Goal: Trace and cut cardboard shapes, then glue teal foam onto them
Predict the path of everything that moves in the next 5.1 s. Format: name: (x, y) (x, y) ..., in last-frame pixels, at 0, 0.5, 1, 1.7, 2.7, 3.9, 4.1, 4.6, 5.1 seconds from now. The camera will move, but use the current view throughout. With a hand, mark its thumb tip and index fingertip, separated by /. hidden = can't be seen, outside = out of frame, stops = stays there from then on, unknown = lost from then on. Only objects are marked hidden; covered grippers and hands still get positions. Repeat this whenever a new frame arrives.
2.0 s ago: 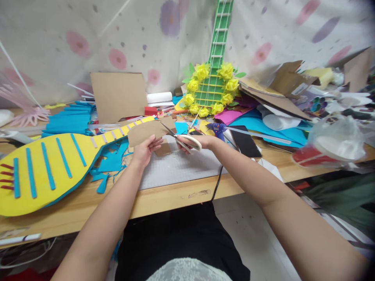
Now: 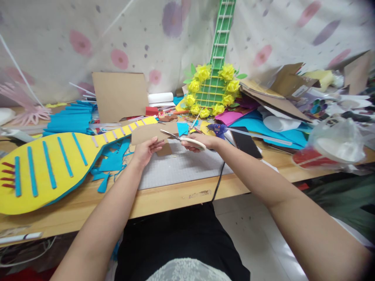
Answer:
left hand: (157, 139)/(158, 139) (156, 139)/(158, 139) (159, 140)/(161, 139) (158, 139)/(161, 139) (162, 139)/(164, 138) (152, 133)/(151, 132) (156, 135)/(153, 133) (152, 134)/(151, 131) (160, 137)/(159, 134)
right hand: (178, 145)/(187, 147) (177, 145)/(186, 147) (177, 145)/(185, 148) (175, 144)/(184, 146) (175, 143)/(181, 148) (179, 139)/(182, 151) (177, 133)/(178, 150) (181, 142)/(183, 151) (172, 136)/(178, 151)

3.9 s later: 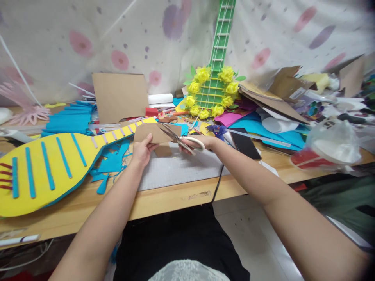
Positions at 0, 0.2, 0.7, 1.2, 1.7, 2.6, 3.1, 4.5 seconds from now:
teardrop-shaped cardboard piece: (152, 133) (155, 135) (152, 134) (157, 136) (158, 137) (161, 139) (162, 140) (166, 144)
left hand: (152, 134)/(151, 133) (156, 136)/(153, 134) (152, 135)/(151, 132) (160, 138)/(158, 135) (160, 138)/(159, 136) (162, 140)/(161, 136) (164, 141)/(161, 136) (168, 144)/(166, 138)
right hand: (179, 140)/(181, 152) (177, 134)/(178, 151) (181, 143)/(183, 152) (172, 137)/(178, 152) (170, 140)/(177, 148) (175, 144)/(185, 147) (177, 145)/(188, 147) (179, 147)/(189, 146)

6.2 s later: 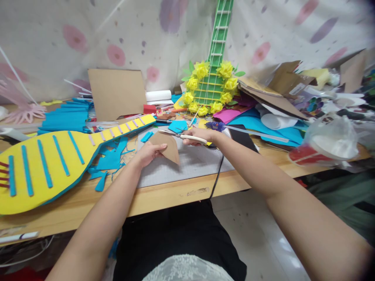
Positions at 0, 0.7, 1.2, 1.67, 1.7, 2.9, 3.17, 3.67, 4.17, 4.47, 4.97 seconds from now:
white-handled scissors: (183, 137) (184, 138) (184, 138) (184, 139) (184, 139) (180, 139) (180, 139) (182, 139) (167, 135) stops
teardrop-shaped cardboard piece: (166, 145) (168, 149) (167, 151) (166, 153) (166, 153) (163, 154) (162, 154) (159, 153) (145, 128) (148, 132) (148, 134)
left hand: (168, 146)/(167, 139) (170, 148)/(170, 143) (169, 149)/(169, 144) (168, 150)/(168, 143) (167, 150)/(168, 144) (164, 151)/(168, 143) (163, 153)/(167, 146) (161, 149)/(159, 145) (144, 127)/(144, 127) (153, 131)/(150, 130) (152, 133)/(150, 130)
right hand: (180, 146)/(192, 142) (182, 147)/(191, 145) (180, 146)/(189, 145) (183, 148)/(191, 145) (182, 148)/(191, 145) (177, 148)/(187, 146) (178, 149)/(187, 146) (181, 149)/(191, 145) (158, 138)/(169, 143) (165, 135)/(169, 144) (162, 136)/(171, 144)

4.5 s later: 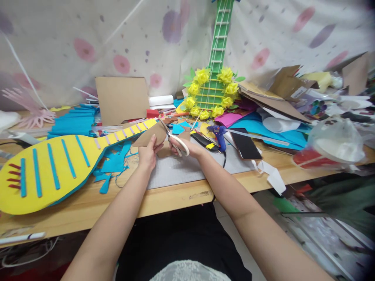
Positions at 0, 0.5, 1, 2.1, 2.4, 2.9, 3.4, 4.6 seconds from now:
white-handled scissors: (172, 137) (172, 138) (173, 139) (178, 142) (176, 142) (178, 142) (179, 143) (173, 145)
right hand: (167, 138)/(171, 147) (165, 140)/(173, 147) (166, 142)/(175, 148) (172, 148)/(182, 151) (171, 149)/(181, 150) (172, 148)/(182, 149) (174, 149)/(184, 150) (167, 151)/(176, 153)

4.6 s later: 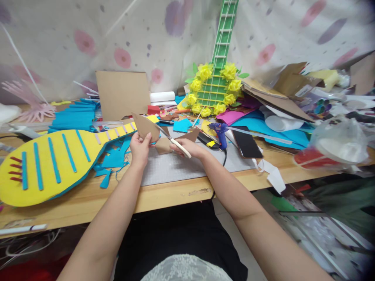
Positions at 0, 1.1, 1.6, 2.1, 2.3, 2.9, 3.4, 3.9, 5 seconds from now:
teardrop-shaped cardboard piece: (146, 127) (146, 128) (147, 128) (147, 128) (147, 128) (147, 129) (147, 129) (147, 128) (157, 137)
left hand: (152, 133)/(147, 131) (153, 132)/(147, 132) (153, 132)/(147, 132) (153, 133)/(147, 133) (153, 133)/(148, 133) (152, 133)/(148, 132) (153, 134)/(148, 132) (152, 135)/(146, 132) (163, 142)/(160, 137)

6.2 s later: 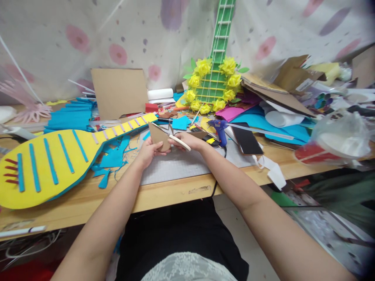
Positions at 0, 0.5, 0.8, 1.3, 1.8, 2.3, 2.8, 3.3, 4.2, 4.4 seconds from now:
white-handled scissors: (174, 138) (174, 137) (175, 134) (183, 128) (175, 133) (188, 123) (171, 121) (170, 122) (172, 130) (172, 136)
teardrop-shaped cardboard piece: (159, 137) (161, 137) (162, 140) (159, 150) (161, 157) (155, 151) (154, 150) (150, 149) (137, 128) (132, 127)
left hand: (165, 144)/(164, 137) (168, 145)/(165, 138) (166, 144)/(163, 136) (157, 155)/(164, 147) (167, 150)/(167, 151) (160, 142)/(158, 141) (161, 142)/(157, 144) (158, 141)/(155, 141) (150, 132)/(149, 135) (142, 129)/(141, 133)
right hand: (165, 143)/(177, 146) (164, 142)/(176, 145) (169, 134)/(175, 143) (175, 131)/(175, 136) (167, 142)/(171, 141) (186, 119)/(176, 128) (159, 132)/(166, 128) (161, 130)/(165, 129) (162, 135)/(169, 138) (168, 145)/(175, 145)

